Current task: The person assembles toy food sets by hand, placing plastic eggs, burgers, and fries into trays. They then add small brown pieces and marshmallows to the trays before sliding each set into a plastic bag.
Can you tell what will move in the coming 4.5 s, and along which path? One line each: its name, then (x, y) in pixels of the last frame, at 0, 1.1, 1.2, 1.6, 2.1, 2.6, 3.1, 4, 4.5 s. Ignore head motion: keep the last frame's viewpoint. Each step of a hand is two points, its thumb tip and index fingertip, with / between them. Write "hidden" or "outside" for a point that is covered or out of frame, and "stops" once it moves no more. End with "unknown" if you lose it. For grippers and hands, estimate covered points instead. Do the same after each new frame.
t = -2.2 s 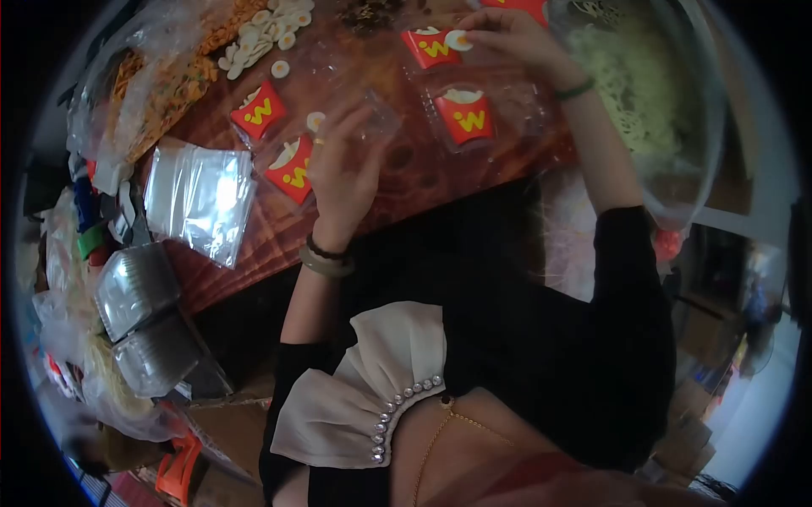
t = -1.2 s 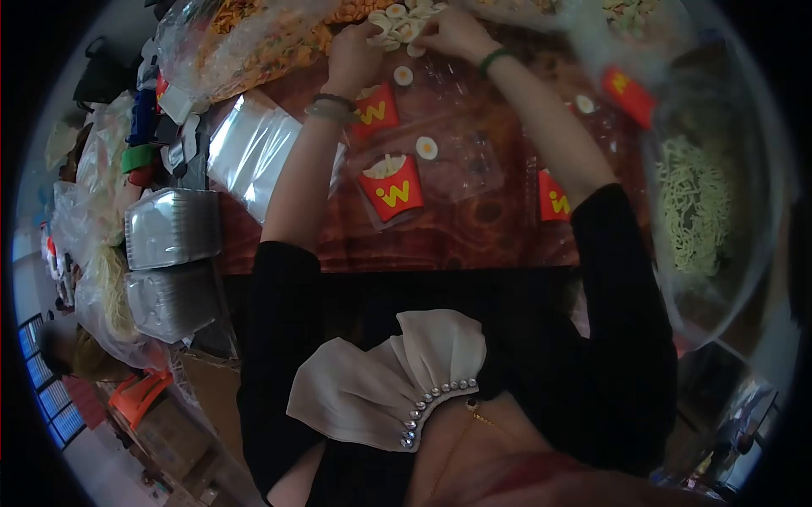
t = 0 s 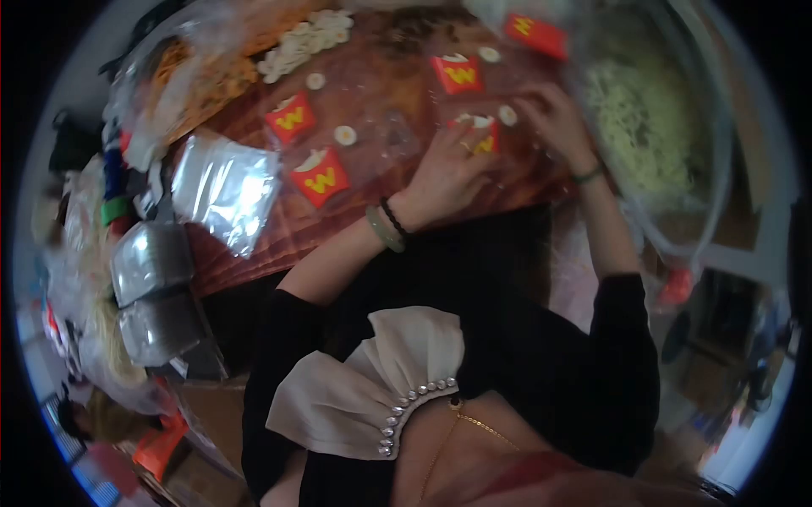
bunch of toy pizza slices: hidden hidden hidden (172, 64) (165, 58) (174, 48) (203, 68) (265, 140) (269, 141)
left hand: (480, 172)/(493, 151) (187, 48)/(178, 53) (188, 50)/(181, 53) (174, 65)/(169, 63) (176, 45)/(161, 58) (151, 55)/(155, 47) (178, 63)/(183, 55) (248, 129)/(256, 119) (248, 133)/(258, 117)
right hand: (526, 104)/(527, 93) (560, 131)/(563, 122) (560, 130)/(563, 121) (560, 130)/(561, 122) (503, 57)/(502, 49) (475, 39)/(473, 29) (233, 44)/(234, 40) (328, 94)/(331, 85) (316, 92)/(317, 85)

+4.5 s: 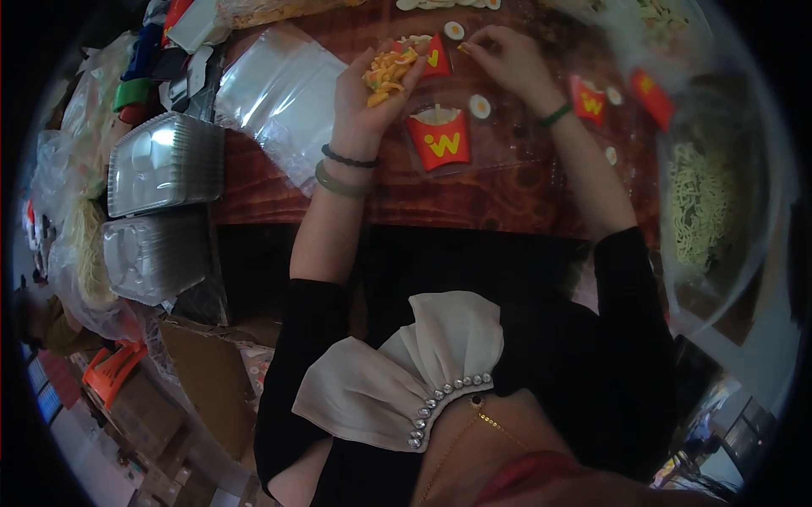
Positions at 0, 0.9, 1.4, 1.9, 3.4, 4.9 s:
bunch of toy pizza slices: (390, 72) (388, 74) (393, 78) (392, 82) (410, 84) (428, 89)
left hand: (368, 51)/(389, 40) (371, 48)/(395, 39) (378, 51)/(401, 42) (380, 55)/(403, 46) (405, 53)/(430, 46) (424, 58)/(447, 52)

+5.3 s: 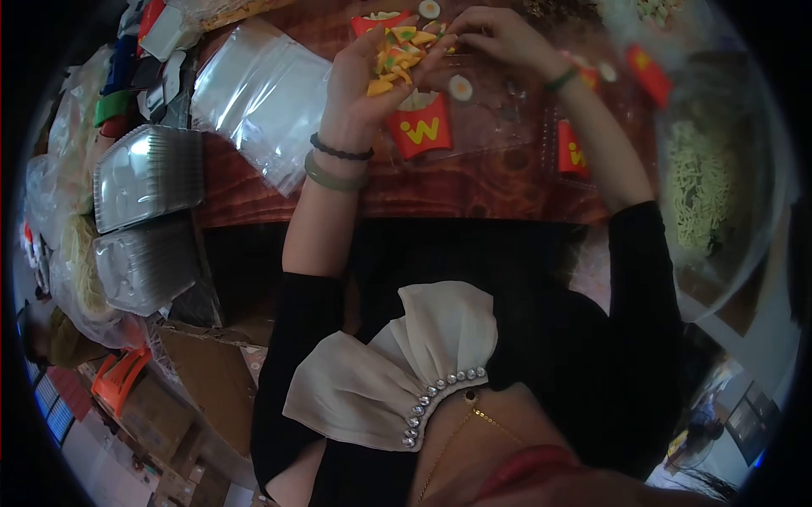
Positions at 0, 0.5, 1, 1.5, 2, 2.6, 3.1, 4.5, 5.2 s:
bunch of toy pizza slices: (397, 61) (417, 91) (445, 169) (447, 173) (446, 189) (452, 185) (445, 183) (443, 182) (452, 186)
toy pizza slice: hidden hidden hidden (473, 142) (463, 106) stops
left hand: (378, 28)/(420, 21) (405, 50)/(445, 45) (431, 130)/(469, 122) (428, 133)/(465, 122) (430, 150)/(461, 137) (435, 143)/(474, 139) (429, 145)/(464, 134) (425, 143)/(469, 137) (446, 147)/(477, 139)

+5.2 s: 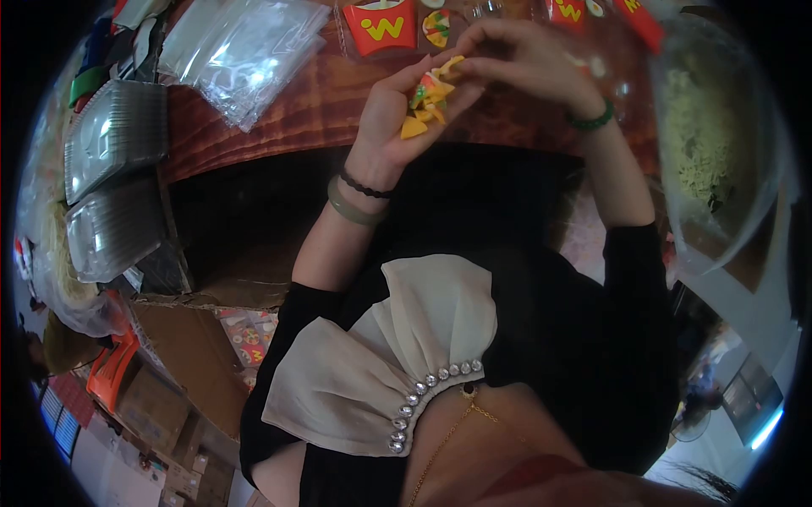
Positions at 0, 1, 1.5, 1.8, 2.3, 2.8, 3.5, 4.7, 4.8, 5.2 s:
bunch of toy pizza slices: (428, 103) (433, 104) (435, 99) (438, 96) (434, 95) (486, 57) (558, 29) (545, 22) (550, 22) (558, 34)
toy pizza slice: (452, 63) (441, 41) (441, 41) (441, 41) (441, 41) hidden hidden hidden hidden hidden
toy pizza slice: hidden (451, 66) (457, 33) (458, 31) (458, 31) hidden hidden hidden hidden hidden
left hand: (419, 59)/(454, 53) (427, 63)/(456, 55) (422, 56)/(461, 53) (432, 53)/(463, 49) (435, 52)/(462, 47) (486, 11)/(516, 23) (574, 4)/(590, 18) outside/(574, 8) outside/(581, 6) (577, 7)/(591, 21)
right hand: (467, 71)/(460, 60) (469, 66)/(464, 55) (465, 56)/(460, 46) (472, 66)/(465, 56) (454, 31)/(450, 25) (519, 33)/(510, 25) unknown

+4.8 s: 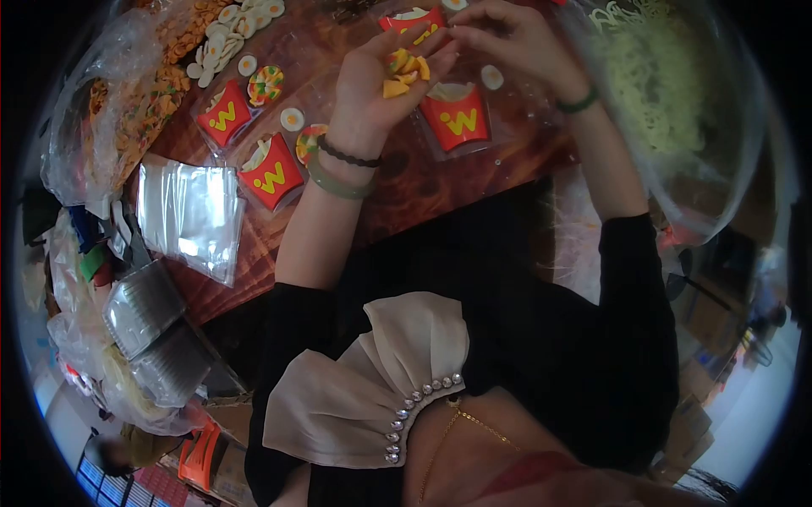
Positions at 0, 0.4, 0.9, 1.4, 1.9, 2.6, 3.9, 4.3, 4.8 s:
bunch of toy pizza slices: (405, 72) (414, 87) (433, 90) (421, 90) (417, 85) (409, 76) (442, 51) (425, 59) (430, 88)
left hand: (392, 33)/(428, 27) (415, 41)/(445, 40) (443, 45)/(457, 42) (414, 48)/(445, 40) (407, 43)/(437, 30) (406, 31)/(430, 21) (445, 21)/(467, 12) (425, 31)/(445, 22) (432, 57)/(455, 48)

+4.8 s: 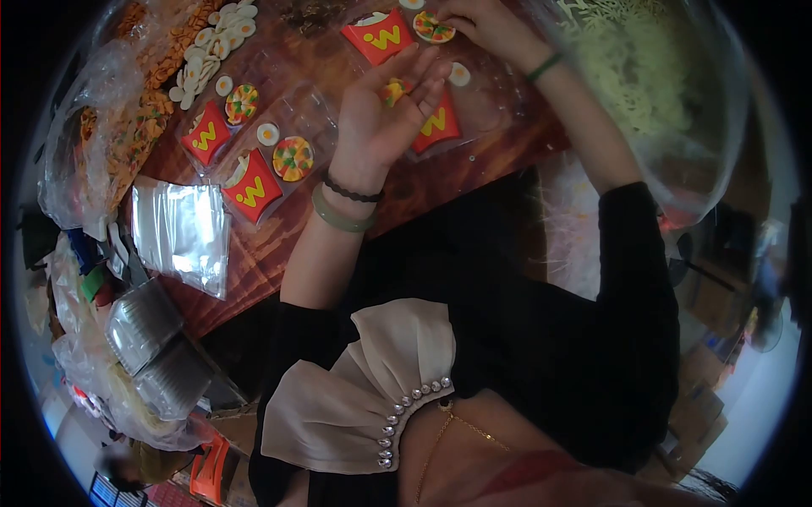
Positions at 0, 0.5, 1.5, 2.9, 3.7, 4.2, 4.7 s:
bunch of toy pizza slices: (393, 91) (401, 105) (420, 158) (439, 164) (450, 159) (444, 156) (444, 156)
toy pizza slice: hidden hidden hidden hidden hidden (476, 110) (458, 102)
left hand: (391, 60)/(415, 48) (400, 75)/(425, 64) (412, 124)/(453, 114) (429, 140)/(459, 133) (439, 138)/(470, 128) (435, 141)/(457, 127) (436, 139)/(457, 125)
right hand: (443, 42)/(441, 35) (448, 36)/(447, 29) (446, 39)/(447, 30) (484, 108)/(483, 94) (471, 156)/(471, 140) (485, 108)/(478, 98) (473, 105)/(467, 92)

